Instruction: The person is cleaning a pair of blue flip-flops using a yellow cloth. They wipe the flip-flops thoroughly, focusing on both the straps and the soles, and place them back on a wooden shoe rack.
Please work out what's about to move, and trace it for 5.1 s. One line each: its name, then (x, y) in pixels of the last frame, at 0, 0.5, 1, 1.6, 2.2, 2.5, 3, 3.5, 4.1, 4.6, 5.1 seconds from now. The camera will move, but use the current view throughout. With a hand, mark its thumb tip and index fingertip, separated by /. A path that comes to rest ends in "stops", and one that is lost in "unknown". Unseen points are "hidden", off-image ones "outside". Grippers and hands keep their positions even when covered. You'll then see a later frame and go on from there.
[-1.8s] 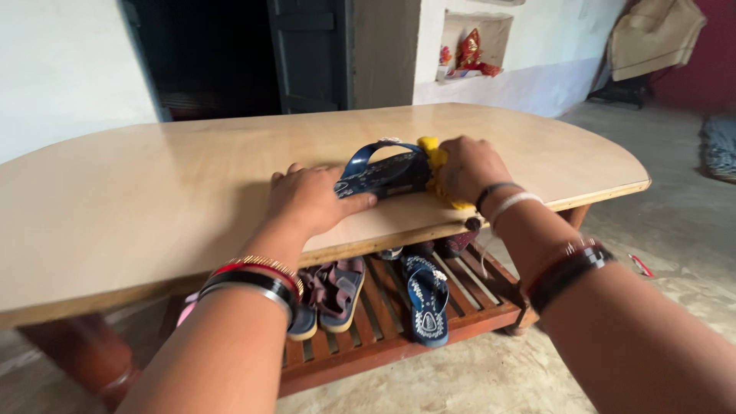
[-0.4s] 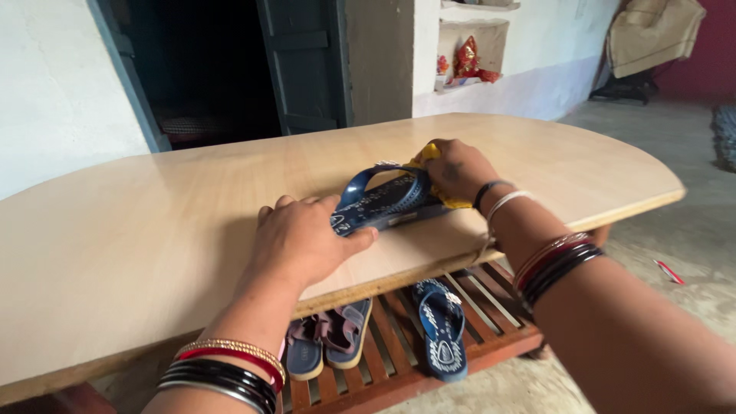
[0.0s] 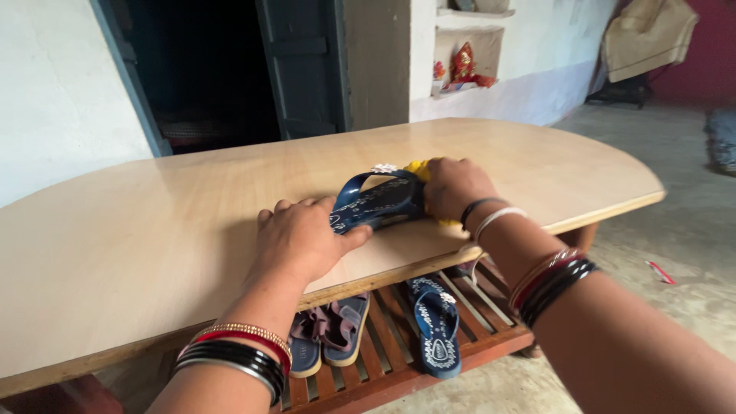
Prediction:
blue flip-flop with white flower: (377, 202) (348, 207) (359, 215) (374, 176) (354, 226) (341, 182) (351, 224) (362, 226) (351, 177) (344, 225) (365, 177)
yellow cloth: (423, 176) (372, 206) (384, 224) (332, 198) (355, 181) (354, 187) (354, 182) (366, 167) (344, 189) (344, 172) (338, 193)
left hand: (369, 233)/(334, 211) (368, 239)/(323, 221) (374, 250)/(336, 235) (370, 260)/(333, 237) (380, 252)/(339, 240) (379, 257)/(335, 235) (376, 253)/(335, 232) (369, 243)/(344, 235) (367, 246)/(332, 237) (364, 239)/(331, 249) (357, 246)/(325, 237)
right hand: (430, 187)/(432, 181) (374, 208)/(387, 200) (361, 197)/(369, 196) (344, 217)/(355, 216) (358, 195)/(372, 186) (363, 201)/(375, 193) (359, 201)/(377, 193) (370, 185)/(376, 178) (354, 203)/(367, 199) (347, 185)/(358, 178) (347, 209)/(356, 207)

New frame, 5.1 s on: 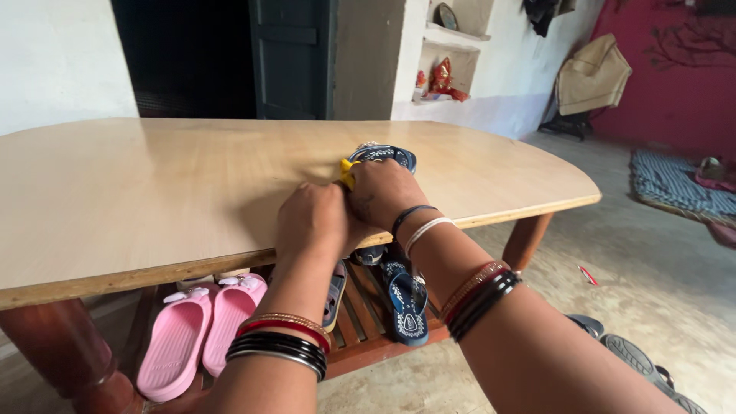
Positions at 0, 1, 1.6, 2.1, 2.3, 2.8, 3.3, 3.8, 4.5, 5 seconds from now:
blue flip-flop with white flower: (383, 158) (374, 151) (363, 196) (360, 198) (380, 153) (382, 151) (359, 193) (376, 166) (358, 195) (373, 157)
yellow cloth: (347, 174) (344, 166) (343, 172) (413, 174) (421, 187) (341, 169) (341, 163) (354, 193) (409, 171) (417, 199)
left hand: (370, 218)/(339, 209) (387, 214)/(335, 181) (388, 219)/(340, 199) (392, 215)/(349, 204) (386, 216)/(346, 200) (386, 216)/(346, 201) (393, 218)/(344, 204) (384, 227)/(345, 202) (391, 215)/(341, 206) (372, 221)/(336, 201)
right hand: (355, 189)/(361, 189) (345, 182)/(355, 183) (352, 183)/(359, 180) (346, 172)/(353, 173) (346, 189)/(358, 190) (353, 191)/(357, 190) (352, 173)/(356, 173) (369, 215)/(355, 207) (349, 172)/(355, 173) (344, 194)/(351, 198)

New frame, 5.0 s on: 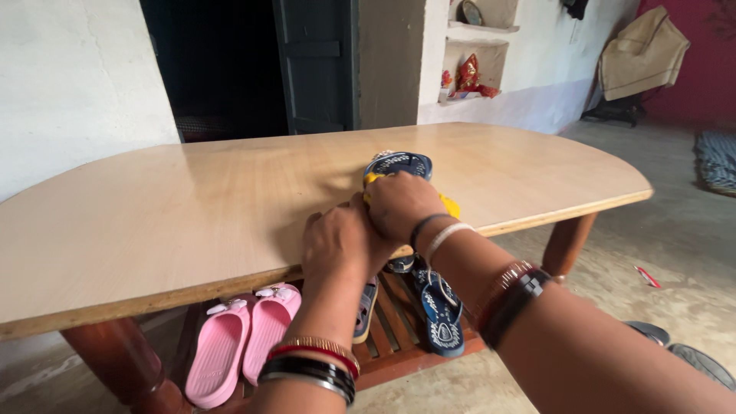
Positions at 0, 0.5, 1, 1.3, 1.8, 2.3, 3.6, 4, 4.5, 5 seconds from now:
blue flip-flop with white flower: (399, 168) (407, 200) (444, 191) (392, 208) (424, 198) (425, 193) (420, 197) (428, 186) (429, 175) (436, 146)
yellow cloth: (446, 206) (446, 141) (394, 188) (426, 167) (409, 172) (432, 99) (429, 146) (503, 150) (514, 162) (477, 156)
left hand: (401, 231)/(365, 213) (400, 240)/(373, 209) (393, 236)/(361, 197) (408, 222)/(354, 198) (409, 232)/(359, 214) (382, 219)/(366, 173) (382, 218)/(373, 182) (380, 216)/(373, 182) (390, 197)/(373, 179) (440, 172)/(430, 173)
right hand: (373, 205)/(380, 208) (454, 120)/(450, 109) (400, 218)/(397, 193) (433, 174)/(436, 153) (414, 200)/(418, 171) (438, 114)/(445, 79) (449, 163)/(424, 140) (504, 142)/(497, 125) (510, 156)/(511, 137) (469, 161)/(468, 138)

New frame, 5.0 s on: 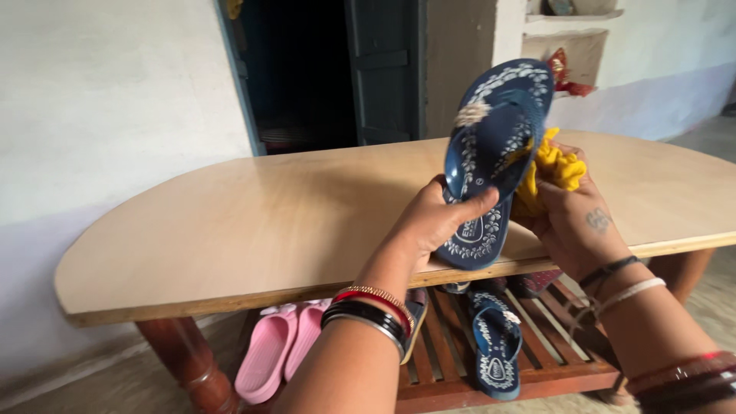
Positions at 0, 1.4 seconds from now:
blue flip-flop with white flower: (495, 161) (524, 150)
yellow cloth: (549, 173) (544, 268)
left hand: (496, 192)/(488, 190) (501, 175)/(481, 185)
right hand: (537, 179)/(538, 151) (536, 287)/(540, 234)

